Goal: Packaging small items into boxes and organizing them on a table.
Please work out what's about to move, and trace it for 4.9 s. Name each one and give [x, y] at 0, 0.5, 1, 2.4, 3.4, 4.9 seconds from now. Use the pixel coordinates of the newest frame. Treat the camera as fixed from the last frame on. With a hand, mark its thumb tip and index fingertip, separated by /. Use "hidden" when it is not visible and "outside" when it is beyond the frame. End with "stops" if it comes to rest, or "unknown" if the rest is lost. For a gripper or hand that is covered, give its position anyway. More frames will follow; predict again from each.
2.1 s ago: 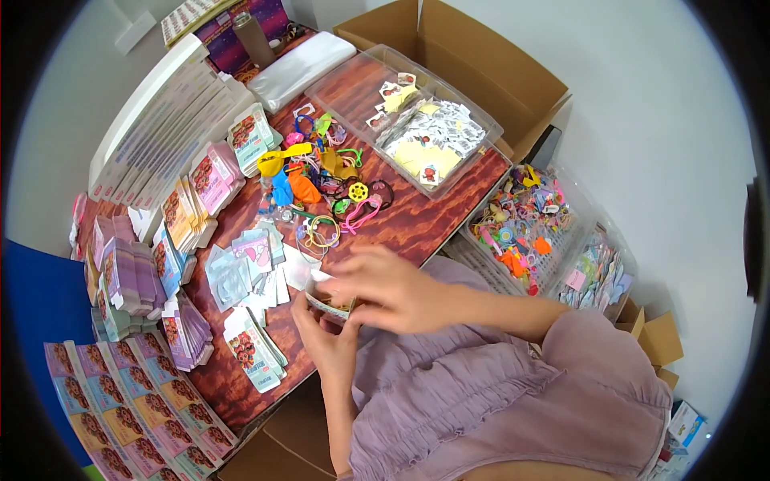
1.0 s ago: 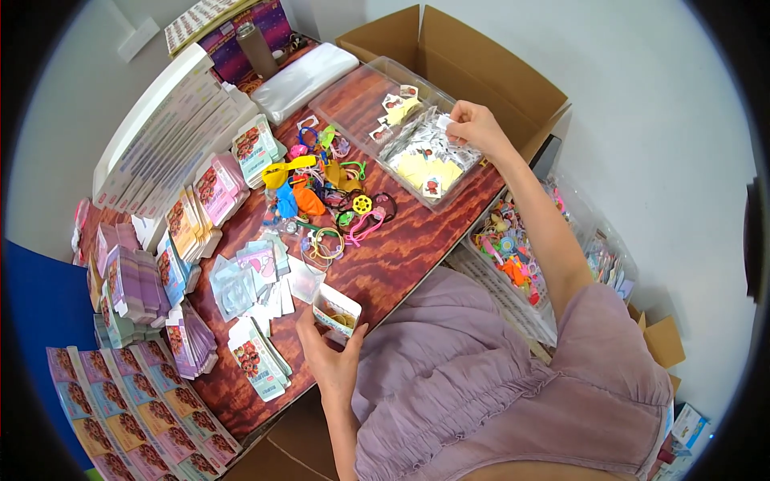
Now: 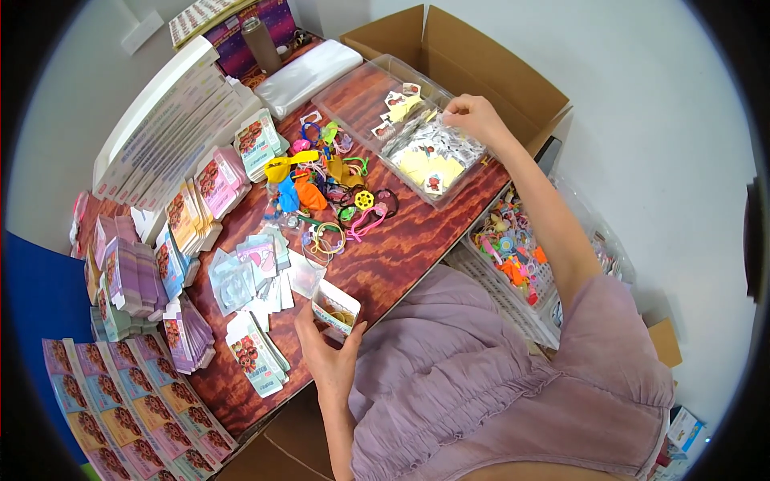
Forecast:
mint green cartoon box: [334, 311] [337, 312] [415, 267] [350, 296] [312, 313] [361, 332]
small white sticker: hidden hidden [418, 155] [426, 129] hidden hidden
left hand: [357, 327]/[311, 298] [359, 329]/[314, 300] [430, 296]/[395, 243] [372, 313]/[324, 284] [341, 313]/[289, 312] [360, 341]/[320, 314]
right hand: [446, 120]/[447, 116] [423, 154]/[428, 152] [417, 159]/[415, 152] [424, 135]/[420, 124] [333, 327]/[324, 317] [348, 305]/[349, 304]

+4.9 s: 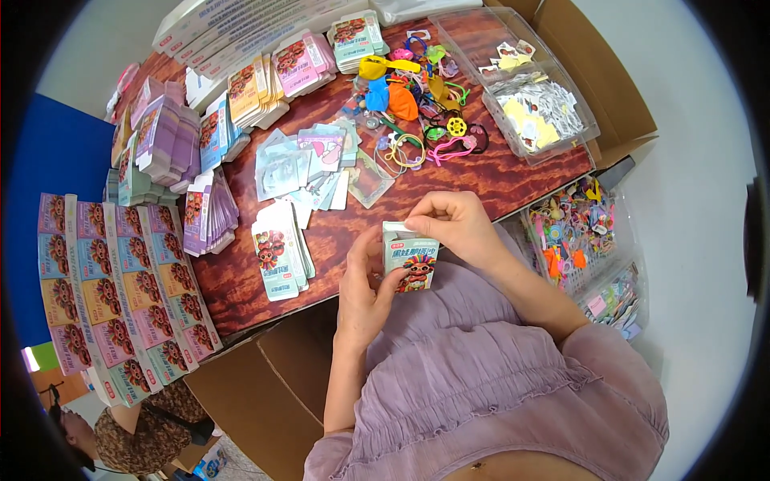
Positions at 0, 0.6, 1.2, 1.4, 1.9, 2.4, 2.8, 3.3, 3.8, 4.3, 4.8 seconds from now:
mint green cartoon box: [410, 260] [408, 267] [422, 277] [425, 277] [416, 271] [417, 273] [421, 271] [419, 292] [423, 282] [418, 281] [411, 259]
left hand: [403, 270]/[373, 226] [400, 272]/[381, 231] [412, 282]/[397, 241] [412, 283]/[393, 237] [405, 280]/[389, 249] [406, 278]/[390, 250] [409, 278]/[400, 244] [410, 275]/[402, 261] [414, 272]/[408, 257] [409, 270]/[406, 262] [425, 272]/[366, 238]
right hand: [408, 226]/[409, 225] [419, 235]/[410, 233] [432, 239]/[429, 234] [435, 224]/[430, 222] [432, 259]/[424, 246] [431, 257]/[426, 249] [427, 259]/[423, 250] [423, 270]/[417, 256] [421, 260]/[417, 251] [417, 266]/[414, 257] [422, 239]/[419, 229]

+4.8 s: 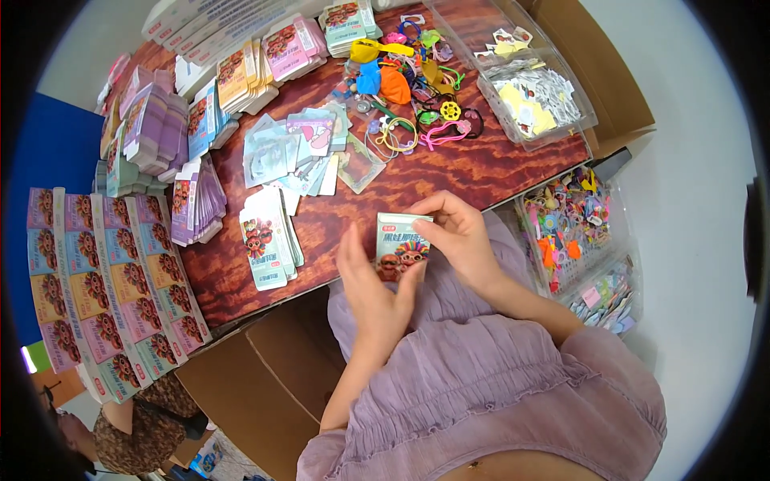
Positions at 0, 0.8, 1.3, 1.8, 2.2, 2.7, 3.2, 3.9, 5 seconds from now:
mint green cartoon box: [402, 247] [375, 241] [370, 240] [217, 273] stops
mint green cartoon box: [262, 239] [262, 239] [262, 239] [262, 239] [246, 238] [354, 244] [360, 247] [370, 241] [394, 264]
left hand: [417, 260]/[355, 225] [394, 255]/[345, 220] [394, 253]/[337, 219] [251, 259]/[198, 264] [288, 249]/[223, 234] [376, 276]/[355, 236] [370, 266]/[377, 230] [359, 264]/[325, 217] [386, 273]/[349, 227]
right hand: [414, 226]/[410, 216] [402, 236]/[394, 226] [395, 238]/[384, 215] [355, 239]/[345, 228] [342, 244]/[333, 233] [364, 241]/[368, 230] [383, 233]/[365, 196] [388, 225]/[382, 212] [390, 233]/[389, 227]

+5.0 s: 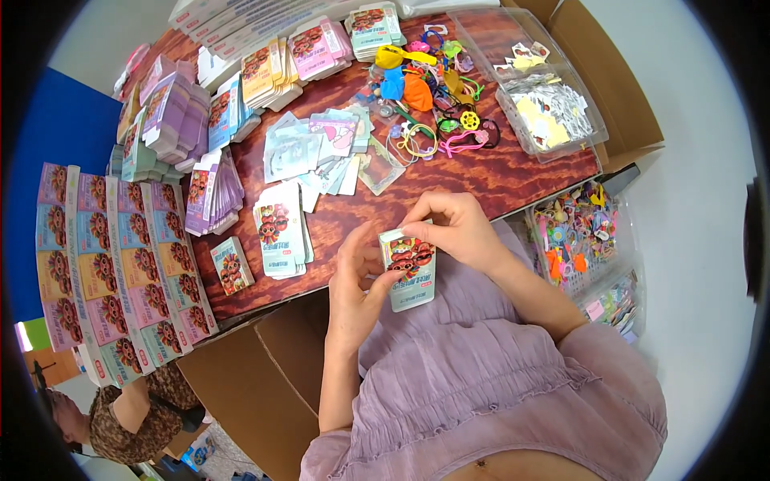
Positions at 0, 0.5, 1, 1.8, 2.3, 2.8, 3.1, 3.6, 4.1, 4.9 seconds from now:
mint green cartoon box: [409, 265] [395, 260] [306, 241] [359, 223] [371, 226] [370, 213] [364, 213] [355, 214] [360, 206] [368, 190]
picture card in clear sleeve: [292, 149] [292, 149] [280, 145] [377, 175] [382, 190] hidden hidden hidden hidden hidden
pink cord bracelet: [463, 142] [463, 142] [463, 142] [463, 142] [463, 142] [455, 152] [482, 151] [474, 132] [443, 140] [382, 160]
left hand: [400, 273]/[367, 226] [371, 266]/[350, 218] [344, 256]/[288, 229] [377, 238]/[332, 200] [383, 239]/[345, 198] [381, 239]/[340, 196] [381, 238]/[339, 194] [373, 240]/[331, 198] [376, 235]/[334, 192] [389, 210]/[345, 170]
right hand: [408, 234]/[406, 228] [413, 226]/[408, 218] [280, 170]/[285, 162] [394, 175]/[393, 148] [393, 192]/[398, 189] [463, 155]/[464, 147] [480, 139]/[483, 140] [480, 119]/[473, 123] [390, 123]/[388, 118] [380, 168]/[366, 154]

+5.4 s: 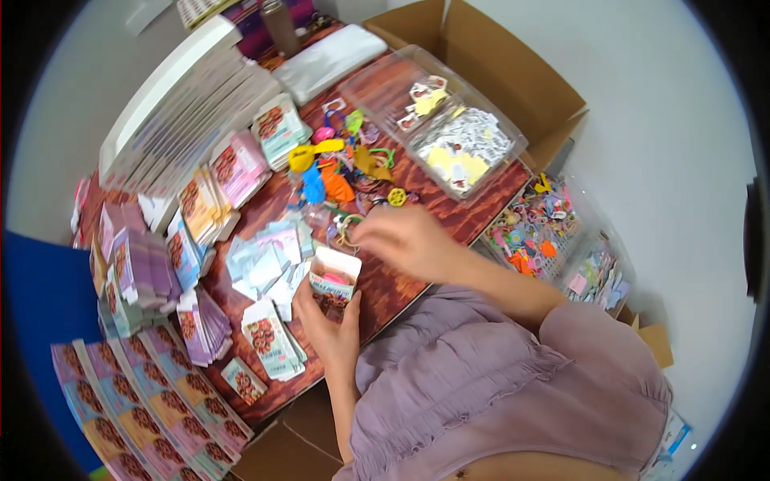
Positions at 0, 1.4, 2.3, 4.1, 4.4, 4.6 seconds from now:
mint green cartoon box: [332, 281] [356, 276] [362, 269] [368, 309] [365, 313] [364, 318]
small white sticker: hidden [454, 164] [434, 171] hidden hidden hidden
pink cord bracelet: [336, 278] [361, 270] hidden hidden hidden hidden
left hand: [355, 296]/[310, 274] [374, 295]/[331, 263] [379, 290]/[336, 262] [364, 314]/[327, 288] [366, 316]/[330, 288] [363, 322]/[342, 294]
right hand: [371, 236]/[364, 231] [455, 171]/[452, 163] [438, 179]/[436, 165] [359, 282]/[358, 276] [367, 292]/[359, 288] [370, 299]/[357, 294]

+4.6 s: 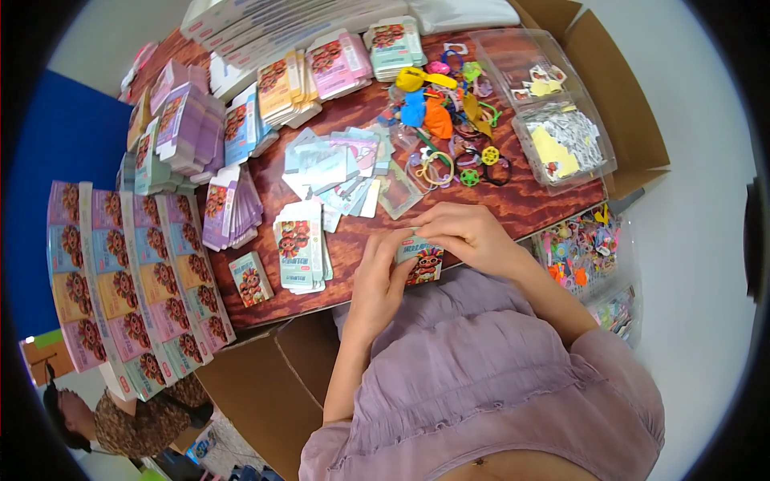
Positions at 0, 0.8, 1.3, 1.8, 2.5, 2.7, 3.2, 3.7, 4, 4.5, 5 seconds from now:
mint green cartoon box: [420, 257] [248, 277] stops
mint green cartoon box: [297, 245] [309, 257] [389, 256] [397, 241] [417, 265] [418, 269] [412, 272] [320, 244] [318, 248] [350, 237] [388, 241]
picture card in clear sleeve: hidden hidden hidden hidden hidden [329, 166] [329, 166] [321, 170] [326, 167] [381, 181] [408, 200]
left hand: [410, 263]/[403, 226] [312, 278]/[299, 254] [401, 274]/[403, 246] [380, 257]/[365, 225] [402, 266]/[382, 230] [403, 267]/[380, 225] [393, 265]/[390, 232] [355, 260]/[308, 228] [346, 268]/[301, 238] [362, 257]/[321, 223] [401, 262]/[372, 217]
right hand: [431, 241]/[419, 232] [318, 248]/[301, 235] [405, 240]/[390, 230] [414, 222]/[410, 210] [417, 229]/[418, 228] [420, 236]/[416, 231] [422, 245]/[418, 240] [343, 197]/[339, 180] [355, 185]/[350, 170] [413, 176]/[414, 176] [396, 224]/[408, 212]

